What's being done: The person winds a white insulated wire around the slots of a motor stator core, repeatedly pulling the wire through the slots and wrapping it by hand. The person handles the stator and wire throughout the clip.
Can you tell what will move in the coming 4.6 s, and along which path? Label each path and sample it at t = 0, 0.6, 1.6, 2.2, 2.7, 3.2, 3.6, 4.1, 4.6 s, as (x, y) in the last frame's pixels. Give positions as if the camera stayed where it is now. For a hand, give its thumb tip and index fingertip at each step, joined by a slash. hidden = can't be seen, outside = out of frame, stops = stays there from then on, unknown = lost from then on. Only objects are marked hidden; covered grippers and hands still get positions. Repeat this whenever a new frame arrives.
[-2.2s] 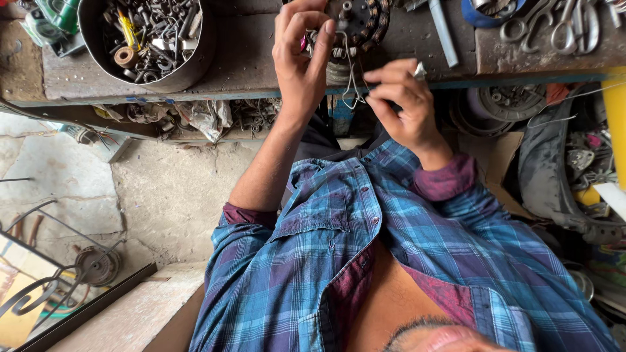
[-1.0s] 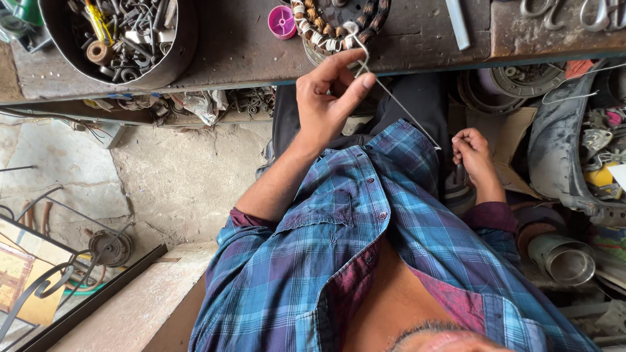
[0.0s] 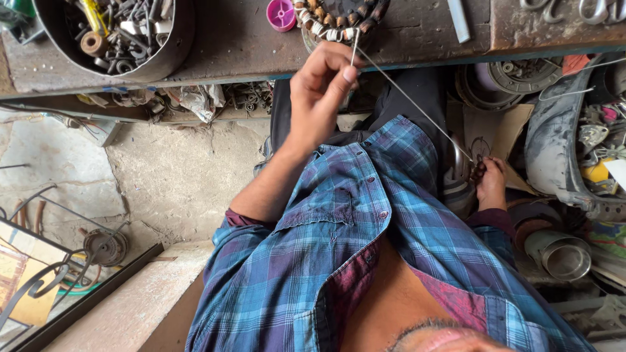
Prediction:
white insulated wire: (409, 99) (406, 96) (388, 75) (385, 80) (383, 86) (393, 88) (437, 61) (454, 44) (459, 50)
motor stator core: (340, 14) (340, 14) (362, 11) (358, 15) (359, 17) (357, 16) (359, 19) (354, 17) (353, 7)
left hand: (352, 68)/(350, 75) (344, 11)/(358, 0) (357, 35)/outside (361, 33)/(365, 8) (356, 34)/(356, 21) (357, 36)/(363, 22) (354, 38)/(360, 22) (350, 39)/(356, 26) (349, 45)/(355, 22)
right hand: (485, 149)/(488, 151) (495, 147)/(497, 150) (412, 93)/(422, 87) (403, 105)/(398, 105) (401, 107)/(398, 106) (416, 132)/(410, 131) (504, 94)/(489, 96) (539, 73)/(520, 67) (536, 89)/(520, 85)

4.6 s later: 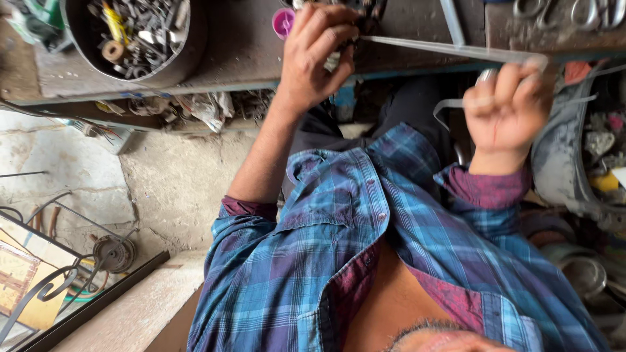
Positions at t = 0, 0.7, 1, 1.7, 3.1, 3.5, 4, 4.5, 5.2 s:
white insulated wire: (455, 50) (384, 107) (397, 106) (347, 83) (373, 66) (379, 69) (373, 95) (362, 92) (385, 134)
motor stator core: (354, 14) (339, 5) stops
left hand: (350, 47)/(355, 24) (365, 114)/(359, 93) (405, 145)/(401, 87) (393, 150)/(394, 97) (378, 92)/(376, 61) (372, 90)/(366, 61) (367, 100)/(361, 108) (336, 96)/(323, 82) (371, 89)/(372, 76)
right hand: (531, 85)/(515, 81) (443, 111)/(439, 108) (425, 124)/(420, 131) (406, 130)/(401, 130) (387, 105)/(384, 106) (394, 100)/(393, 99) (401, 120)/(401, 116) (416, 105)/(409, 101) (375, 88)/(383, 79)

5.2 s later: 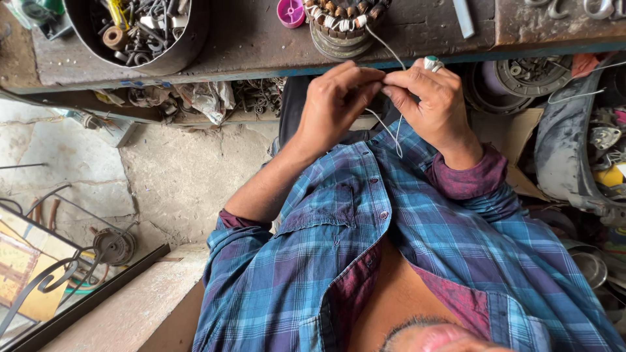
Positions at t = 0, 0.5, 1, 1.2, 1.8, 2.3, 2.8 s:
white insulated wire: (391, 135) (380, 76) (384, 78) (384, 66) (384, 44) (404, 27) (402, 30)
motor stator core: (344, 10) (365, 4) (367, 2) (369, 5) (341, 3) stops
left hand: (378, 88)/(379, 73) (354, 11)/(354, 0) (357, 2)/outside (365, 6)/(361, 1) (358, 46)/(363, 31) (370, 37)/(367, 33) (371, 40)/(365, 29)
right hand: (382, 86)/(390, 77) (389, 76)/(397, 62) (392, 64)/(400, 49) (387, 27)/(393, 10) outside (386, 17)/(390, 9) (385, 18)/(388, 12)

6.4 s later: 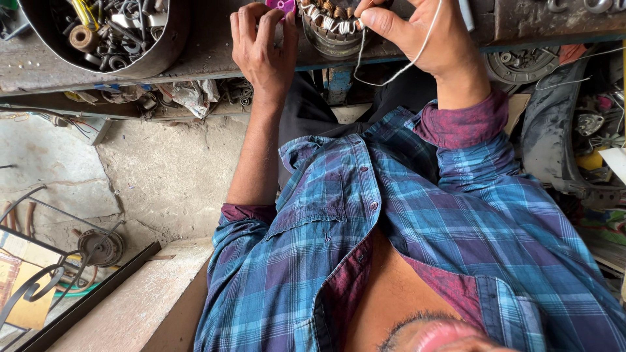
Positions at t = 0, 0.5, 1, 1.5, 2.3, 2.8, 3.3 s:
white insulated wire: (391, 78) (385, 63) (379, 49) (359, 56) (371, 21) (375, 22) (377, 24)
left hand: (291, 12)/(281, 13) (293, 11)/(282, 13) (293, 13)/(283, 13) (317, 32)/(303, 23) (376, 62)/(359, 30) (369, 53)/(359, 27) (366, 46)/(359, 43)

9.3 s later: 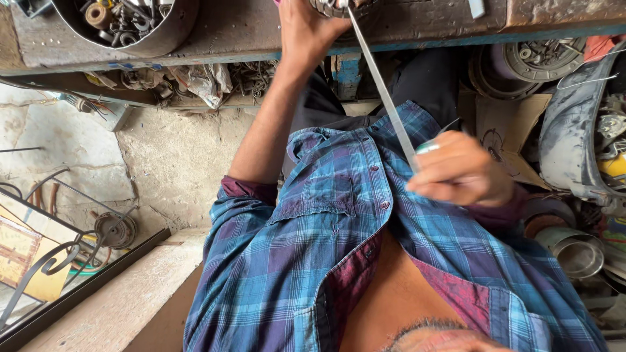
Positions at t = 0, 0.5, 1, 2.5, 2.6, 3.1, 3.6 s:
white insulated wire: (383, 93) (375, 101) (403, 94) (324, 77) (306, 67) (322, 47) (321, 17)
motor stator core: (340, 5) outside outside stops
right hand: (423, 192)/(418, 188) (432, 202)/(414, 178) (481, 167)/(460, 159) (416, 101)/(415, 100) (440, 99)/(436, 99) (395, 115)/(386, 107) (442, 44)/(438, 37)

